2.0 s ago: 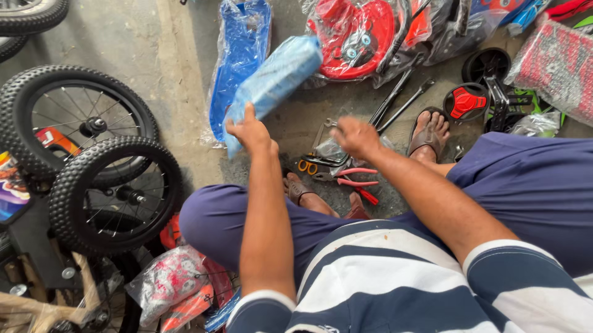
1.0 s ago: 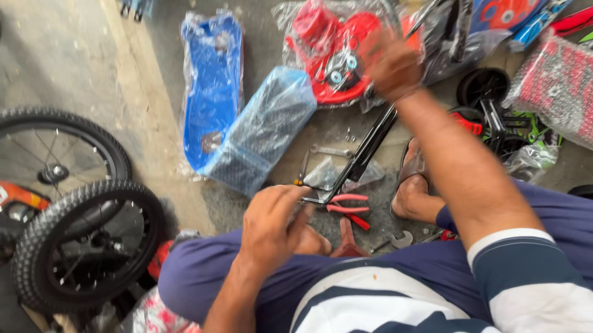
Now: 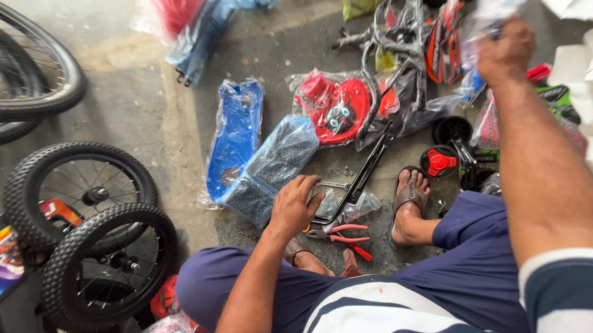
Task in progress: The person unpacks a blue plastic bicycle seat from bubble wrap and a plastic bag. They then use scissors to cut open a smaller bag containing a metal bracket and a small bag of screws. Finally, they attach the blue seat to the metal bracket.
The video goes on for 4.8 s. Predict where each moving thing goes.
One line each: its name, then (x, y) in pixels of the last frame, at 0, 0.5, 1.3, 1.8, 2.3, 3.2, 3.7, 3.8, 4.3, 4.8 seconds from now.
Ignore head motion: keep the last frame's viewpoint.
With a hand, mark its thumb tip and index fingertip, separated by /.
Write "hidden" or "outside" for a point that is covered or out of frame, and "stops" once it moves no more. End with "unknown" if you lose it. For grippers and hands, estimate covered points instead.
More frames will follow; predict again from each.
blue plastic seat back with orange face: (482, 51) (331, 202) (334, 179) (328, 188) (322, 176) (291, 157) (288, 156) (288, 155) (293, 162) (300, 171)
large clear plastic bag: (486, 39) (323, 189) (333, 188) (330, 194) (316, 177) (275, 148) (271, 145) (271, 145) (280, 156) (298, 155)
orange-handled scissors: (314, 213) (314, 213) (314, 213) (314, 213) (314, 213) (326, 212) (332, 212) (330, 216) (352, 159) (291, 201)
small crumpled clear plastic packet: (496, 13) (355, 154) (353, 154) (351, 154) hidden hidden hidden hidden hidden hidden
left hand: (323, 195)/(318, 179) (292, 169)/(280, 150) (320, 197)/(297, 158) (304, 193)/(305, 187) (306, 193)/(302, 181) (279, 181)/(279, 154) (273, 174)/(269, 149) (273, 172)/(271, 148) (274, 153)/(281, 153) (277, 162)/(293, 160)
right hand: (484, 39)/(494, 35) (357, 169)/(348, 162) (353, 151)/(343, 152) (346, 160)/(337, 153) (354, 145)/(360, 134) (340, 233)/(330, 226) (340, 234)/(338, 230) (338, 238)/(334, 232) (355, 170)/(356, 151) (319, 195)/(299, 199)

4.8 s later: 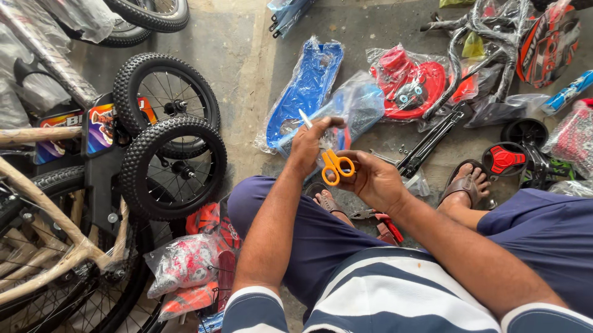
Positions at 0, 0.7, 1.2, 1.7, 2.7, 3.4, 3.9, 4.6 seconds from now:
blue plastic seat back with orange face: (345, 131) (354, 137) (338, 140) (347, 162) (364, 166) (358, 160) (362, 159) (348, 166)
large clear plastic bag: (352, 109) (351, 120) (324, 120) (329, 143) (352, 161) (348, 146) (357, 152) (351, 165)
orange-handled scissors: (329, 157) (358, 185) (354, 191) (351, 195) (356, 186) (347, 187) (344, 189) (336, 189)
small crumpled clear plastic packet: hidden hidden (330, 140) (332, 171) (344, 202) (324, 144) (324, 151) (322, 156)
left hand: (325, 118)/(340, 121) (340, 132)/(340, 116) (339, 150)/(326, 115) (342, 181)/(328, 140) (355, 227)/(338, 177) (325, 156)/(327, 129) (327, 158)/(328, 152) (315, 173)/(325, 149)
right hand: (360, 154)/(339, 154) (355, 209)/(346, 195) (367, 197)/(336, 207) (358, 203)/(337, 206) (365, 196)/(342, 196) (351, 195)/(333, 194) (348, 192)/(332, 201) (338, 190)/(326, 204)

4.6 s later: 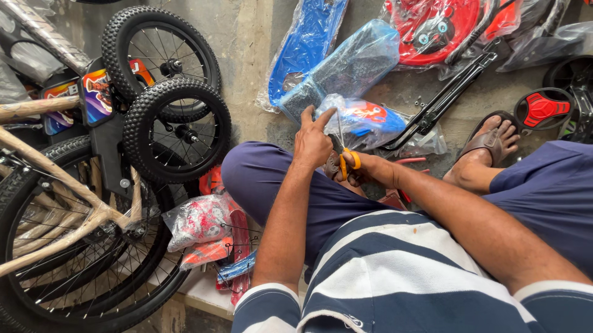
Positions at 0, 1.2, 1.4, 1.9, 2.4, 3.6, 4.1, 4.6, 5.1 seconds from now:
blue plastic seat back with orange face: (369, 118) (369, 118) (369, 118) (369, 118) (369, 118) (354, 136) (352, 131) (372, 111) (412, 123)
large clear plastic bag: (363, 122) (356, 125) (361, 126) (354, 126) (354, 126) (349, 142) (341, 135) (365, 119) (415, 136)
orange-handled scissors: (345, 152) (344, 149) (345, 146) (348, 160) (378, 174) (372, 164) stops
small crumpled clear plastic packet: (328, 116) (332, 172) (335, 178) (322, 193) (262, 189) outside hidden hidden hidden
left hand: (321, 135)/(331, 108) (337, 148)/(318, 118) (342, 163)/(329, 132) (331, 174)/(332, 153) (245, 161)/(249, 160) (371, 157)/(374, 135) (361, 132)/(370, 119) (366, 119)/(385, 105) (389, 133)/(407, 112)
right hand: (345, 153)/(334, 168) (343, 158)/(334, 158) (345, 154)/(335, 154) (341, 167)/(333, 158) (381, 180)/(381, 164) outside unknown

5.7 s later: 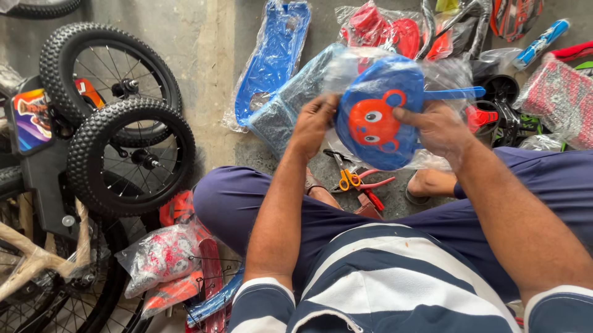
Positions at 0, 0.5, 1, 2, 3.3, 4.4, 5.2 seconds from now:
blue plastic seat back with orange face: (382, 113) (482, 55) (396, 124) (386, 75) (375, 96) (335, 106) (334, 111)
large clear plastic bag: (394, 111) (344, 92) (380, 108) (420, 140) hidden hidden hidden
small translucent bag of screws: hidden hidden (370, 95) (353, 109) (354, 119) (393, 105) (376, 118)
left hand: (334, 98)/(343, 98) (298, 94)/(288, 86) (321, 91)/(351, 94) (342, 102)/(351, 96) (345, 115)/(346, 107) (324, 114)/(314, 113) (355, 123)/(363, 101)
right hand: (398, 111)/(394, 105) (491, 54)/(498, 33) (405, 129)/(399, 111) (465, 73)/(475, 58) (515, 101)/(523, 92) (409, 111)/(402, 103) (396, 115)/(384, 114)

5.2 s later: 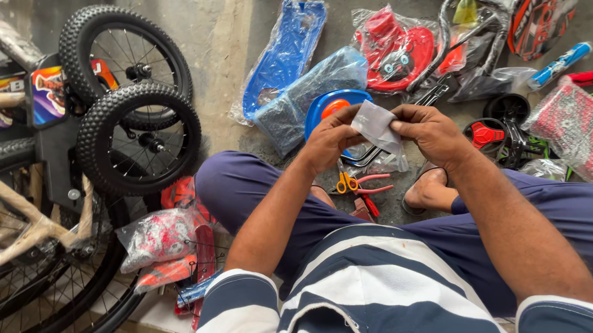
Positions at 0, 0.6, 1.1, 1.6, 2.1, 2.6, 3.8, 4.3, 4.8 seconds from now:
orange-handled scissors: (345, 179) (345, 179) (345, 179) (345, 179) (345, 179) (342, 186) (359, 152) (366, 161) (391, 166)
small translucent bag of screws: (376, 126) (377, 127) (379, 129) (354, 109) (358, 101) (350, 101) (357, 103) (368, 105) (377, 119)
left hand: (355, 129)/(365, 108) (357, 121)/(360, 107) (377, 135)/(373, 121) (351, 111)/(358, 105) (350, 104)/(356, 99) (344, 101)/(350, 100) (350, 101)/(361, 98) (356, 100)/(364, 102) (373, 125)/(366, 107)
right hand: (395, 125)/(384, 123) (386, 132)/(389, 116) (400, 112)/(395, 110) (362, 201)/(369, 195) (357, 194)/(361, 194) (343, 199)/(346, 192) (377, 166)/(359, 154) (367, 183)/(360, 167) (388, 189)/(395, 156)

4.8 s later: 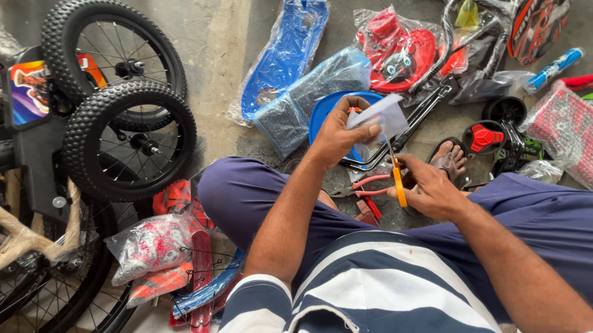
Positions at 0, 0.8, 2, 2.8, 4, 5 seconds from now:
orange-handled scissors: (396, 170) (396, 164) (370, 201) (390, 199) stops
small translucent bag of screws: (380, 120) (386, 131) (369, 113) (380, 123) (407, 123) (397, 125)
left hand: (376, 127)/(368, 107) (386, 146)/(378, 121) (361, 108)/(363, 115) (375, 117)/(370, 121) (383, 139)/(380, 125) (379, 129)/(375, 127)
right hand: (391, 192)/(396, 157) (390, 185)/(398, 155) (382, 196)/(384, 198) (407, 123)/(389, 125) (426, 114)/(411, 109) (411, 120)/(395, 115)

